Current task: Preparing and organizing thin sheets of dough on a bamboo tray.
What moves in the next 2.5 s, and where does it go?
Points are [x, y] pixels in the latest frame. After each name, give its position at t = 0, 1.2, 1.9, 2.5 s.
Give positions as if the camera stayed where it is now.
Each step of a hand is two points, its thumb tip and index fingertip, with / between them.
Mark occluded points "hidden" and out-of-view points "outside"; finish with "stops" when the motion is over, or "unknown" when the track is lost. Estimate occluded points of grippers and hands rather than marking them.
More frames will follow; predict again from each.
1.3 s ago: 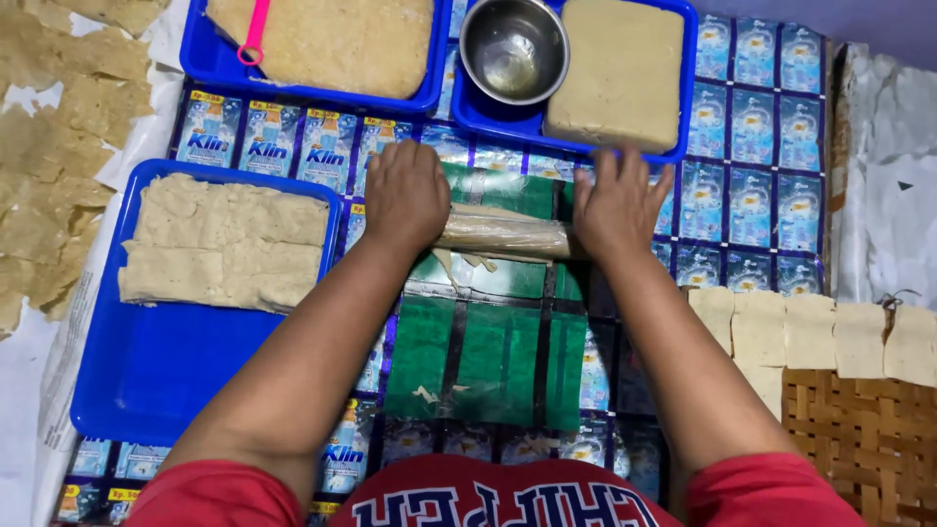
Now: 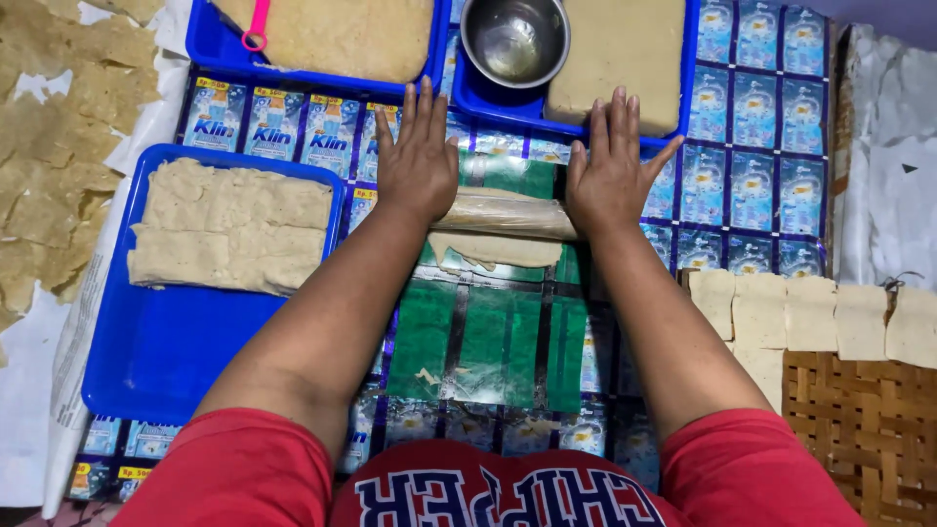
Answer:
plastic-wrapped wooden rolling pin: [502, 217] [498, 266] [502, 216] [502, 232]
left hand: [453, 142]/[439, 93] [445, 241]/[438, 201] [444, 144]/[426, 101] [450, 193]/[443, 151]
right hand: [581, 146]/[600, 102] [552, 258]/[568, 217] [567, 151]/[587, 118] [551, 205]/[563, 164]

